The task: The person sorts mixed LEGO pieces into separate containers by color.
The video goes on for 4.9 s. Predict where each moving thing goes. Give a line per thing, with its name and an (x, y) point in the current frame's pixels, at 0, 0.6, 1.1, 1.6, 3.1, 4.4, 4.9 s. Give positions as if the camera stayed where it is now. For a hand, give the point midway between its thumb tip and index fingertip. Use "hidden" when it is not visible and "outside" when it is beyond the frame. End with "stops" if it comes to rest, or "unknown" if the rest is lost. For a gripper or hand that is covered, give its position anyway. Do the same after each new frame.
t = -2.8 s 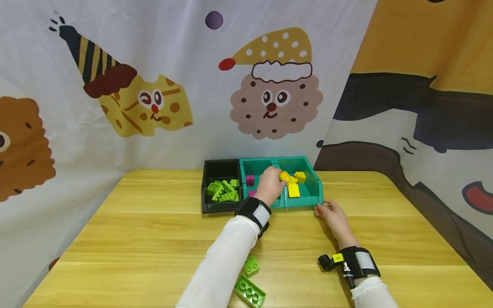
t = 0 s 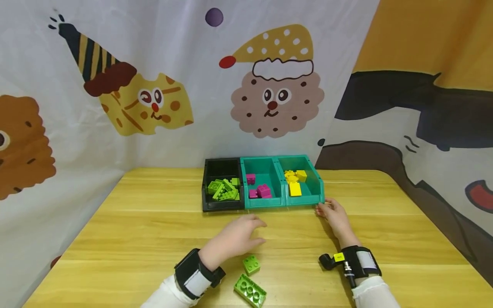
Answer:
square green LEGO brick: (251, 264) (251, 264) (255, 263) (256, 262) (243, 227) hidden hidden
left hand: (269, 235) (268, 263) (262, 272) (259, 270) (250, 231) (228, 191) (227, 188)

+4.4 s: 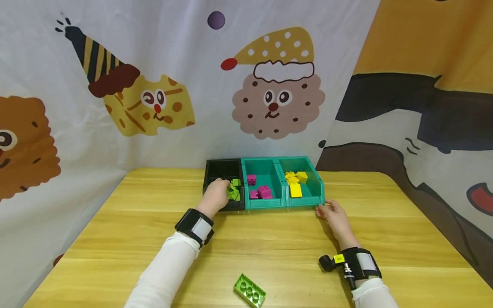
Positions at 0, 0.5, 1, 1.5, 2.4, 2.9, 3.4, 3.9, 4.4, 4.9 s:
long green LEGO plate: (250, 291) (250, 291) (250, 291) (250, 291) (250, 291) (250, 291) (254, 294) (259, 297) (262, 297) (262, 293)
left hand: (229, 191) (228, 188) (231, 186) (245, 189) (260, 229) (269, 271) (264, 297) (265, 305) (266, 306) (263, 299)

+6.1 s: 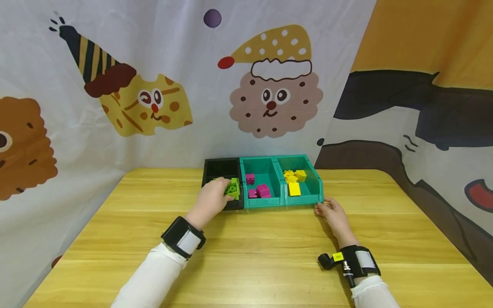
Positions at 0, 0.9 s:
left hand: (234, 191) (228, 180)

